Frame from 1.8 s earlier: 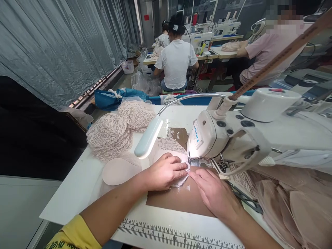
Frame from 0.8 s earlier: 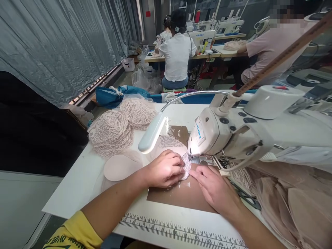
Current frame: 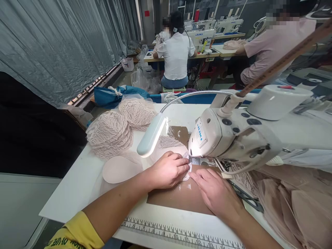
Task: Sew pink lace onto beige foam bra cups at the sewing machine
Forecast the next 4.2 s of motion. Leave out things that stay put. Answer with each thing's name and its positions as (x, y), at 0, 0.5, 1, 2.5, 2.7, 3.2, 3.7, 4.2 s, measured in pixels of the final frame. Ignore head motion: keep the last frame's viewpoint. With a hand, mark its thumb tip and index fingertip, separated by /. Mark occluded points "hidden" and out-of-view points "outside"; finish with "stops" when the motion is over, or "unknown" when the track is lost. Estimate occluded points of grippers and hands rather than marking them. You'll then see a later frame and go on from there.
beige foam bra cup with pink lace: (172, 152) (174, 151) (173, 151) (171, 145) (171, 144) (161, 145) (154, 143) (154, 143)
beige foam bra cup with pink lace: (120, 169) (120, 169) (120, 169) (120, 169) (120, 169) (120, 169) (134, 216) (180, 190)
left hand: (187, 174)/(192, 168) (181, 174)/(183, 174) (182, 175)/(178, 173) (178, 161)/(184, 157) (175, 156)/(180, 151) (152, 154)/(149, 150) (129, 206)/(125, 198) (177, 166)/(175, 168)
right hand: (203, 180)/(190, 174) (200, 172)/(193, 163) (193, 171)/(189, 174) (198, 175)/(188, 166) (197, 175)/(189, 166) (196, 177)/(189, 169) (198, 177)/(189, 171) (196, 187)/(193, 191)

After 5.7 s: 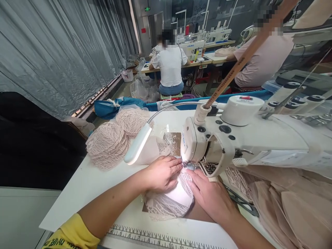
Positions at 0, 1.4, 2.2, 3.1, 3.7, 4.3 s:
beige foam bra cup with pink lace: (171, 192) (169, 190) (169, 186) (168, 179) (168, 173) (167, 169)
left hand: (177, 181)/(183, 167) (182, 187)/(186, 169) (178, 182)/(182, 174) (178, 178)/(186, 171) (179, 182)/(183, 168) (178, 181)/(181, 179)
right hand: (192, 178)/(187, 171) (196, 179)/(185, 170) (198, 184)/(185, 175) (196, 178)/(185, 170) (197, 181)/(186, 172) (197, 184)/(183, 175)

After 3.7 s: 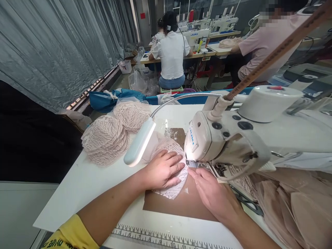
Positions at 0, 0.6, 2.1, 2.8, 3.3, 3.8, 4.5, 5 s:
beige foam bra cup with pink lace: (169, 169) (168, 166) (169, 160) stops
left hand: (182, 180)/(186, 165) (181, 180)/(184, 177) (183, 179)/(187, 166) (183, 185)/(187, 171) (181, 191)/(184, 184) (183, 183)/(178, 183) (183, 184)/(179, 183) (183, 182)/(186, 174)
right hand: (201, 179)/(188, 169) (201, 182)/(186, 173) (203, 181)/(189, 172) (200, 189)/(188, 186) (199, 187)/(187, 183) (196, 184)/(188, 182) (194, 185)/(187, 185) (198, 191)/(186, 187)

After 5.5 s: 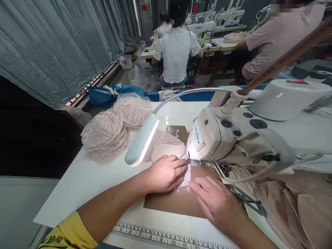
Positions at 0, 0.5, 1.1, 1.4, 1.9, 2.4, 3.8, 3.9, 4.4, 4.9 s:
beige foam bra cup with pink lace: (170, 154) (169, 151) (168, 147) (168, 147) (165, 168) (166, 167) (171, 165) (171, 162) (169, 158) (170, 155)
left hand: (185, 178)/(189, 168) (184, 175)/(189, 168) (180, 168)/(187, 162) (180, 167)/(186, 160) (183, 181)/(180, 170) (188, 178)/(189, 170) (179, 181)/(174, 182) (181, 184)/(177, 182) (184, 177)/(189, 169) (178, 172)/(186, 167)
right hand: (201, 189)/(189, 186) (204, 182)/(189, 173) (203, 176)/(189, 166) (201, 177)/(189, 167) (202, 177)/(190, 168) (201, 179)/(189, 172) (194, 182)/(189, 182) (196, 185)/(191, 187) (199, 183)/(191, 183) (196, 183)/(190, 177)

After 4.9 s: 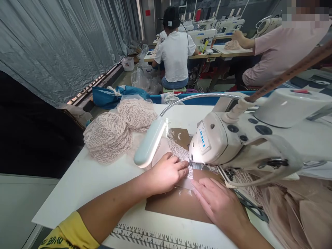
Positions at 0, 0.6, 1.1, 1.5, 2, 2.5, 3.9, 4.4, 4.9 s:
beige foam bra cup with pink lace: (172, 158) (171, 150) (168, 186) (169, 199) (169, 209) (171, 218) (184, 234) (186, 231) (188, 236)
small metal thread snips: hidden hidden (225, 182) (226, 184) (192, 181) (194, 186) (198, 194) (199, 190) (196, 191)
left hand: (180, 175)/(188, 170) (180, 168)/(186, 159) (175, 203)/(183, 205) (174, 181)/(175, 155) (179, 184)/(178, 179) (187, 195)/(189, 190) (179, 213)/(180, 199) (191, 198)/(191, 195) (195, 206)/(189, 207)
right hand: (199, 186)/(192, 180) (196, 181)/(190, 171) (243, 198)/(227, 187) (235, 189)/(228, 186) (203, 191)/(190, 175) (188, 187)/(183, 179) (189, 198)/(189, 200) (199, 194)/(190, 185) (194, 191)/(188, 190)

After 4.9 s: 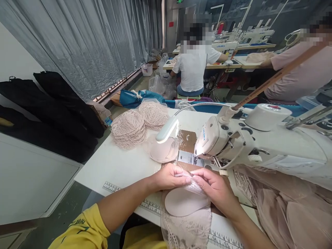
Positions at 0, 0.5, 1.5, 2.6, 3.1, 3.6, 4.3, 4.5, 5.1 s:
beige foam bra cup with pink lace: (164, 149) (162, 157) (164, 184) (169, 189) (173, 188) (181, 178) (182, 163) (182, 162) (180, 158)
beige foam bra cup with pink lace: (185, 201) (184, 196) (204, 214) (204, 214) (204, 214) (208, 213) (197, 203) (194, 200) (190, 198)
small metal thread snips: (196, 177) (185, 200) (193, 175) (189, 172) (194, 174) (207, 178) (199, 178) (198, 178) (197, 181)
left hand: (193, 183)/(188, 188) (170, 150)/(171, 144) (171, 171)/(170, 166) (185, 173)/(182, 175) (181, 174)/(179, 174) (181, 159)/(183, 155) (185, 174)/(195, 161) (185, 172)/(195, 160) (184, 171)/(195, 164)
right hand: (194, 176)/(190, 177) (196, 201)/(187, 203) (184, 177)/(185, 178) (186, 172)/(182, 169) (187, 171)/(191, 175) (202, 176)/(198, 179) (206, 181)/(195, 167) (207, 182)/(195, 167) (208, 185)/(194, 169)

